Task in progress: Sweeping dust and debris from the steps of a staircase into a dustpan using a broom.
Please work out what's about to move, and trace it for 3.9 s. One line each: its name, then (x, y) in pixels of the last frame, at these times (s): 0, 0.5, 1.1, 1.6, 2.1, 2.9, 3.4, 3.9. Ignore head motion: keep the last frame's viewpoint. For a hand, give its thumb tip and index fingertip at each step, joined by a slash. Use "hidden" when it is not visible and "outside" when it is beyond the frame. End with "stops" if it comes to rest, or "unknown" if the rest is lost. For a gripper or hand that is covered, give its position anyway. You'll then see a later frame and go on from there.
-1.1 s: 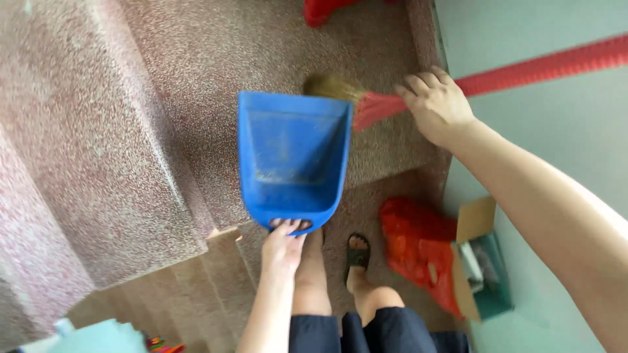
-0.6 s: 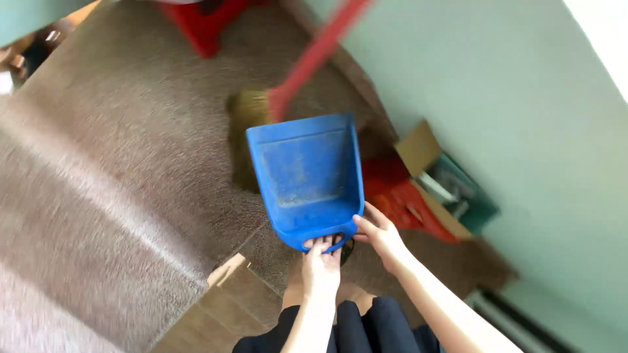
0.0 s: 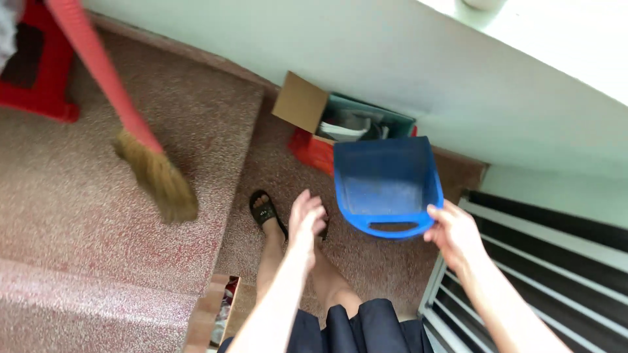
blue plastic dustpan: (387, 186) (384, 142) (362, 129) (345, 123) (345, 123) hidden hidden hidden
left hand: (321, 205)/(309, 187) (355, 169)/(351, 147) (333, 117)/(328, 102) (332, 151)/(337, 144) outside unknown
right hand: (429, 201)/(421, 196) (428, 157)/(423, 163) (410, 124)/(406, 130) (336, 162)/(321, 158) outside unknown

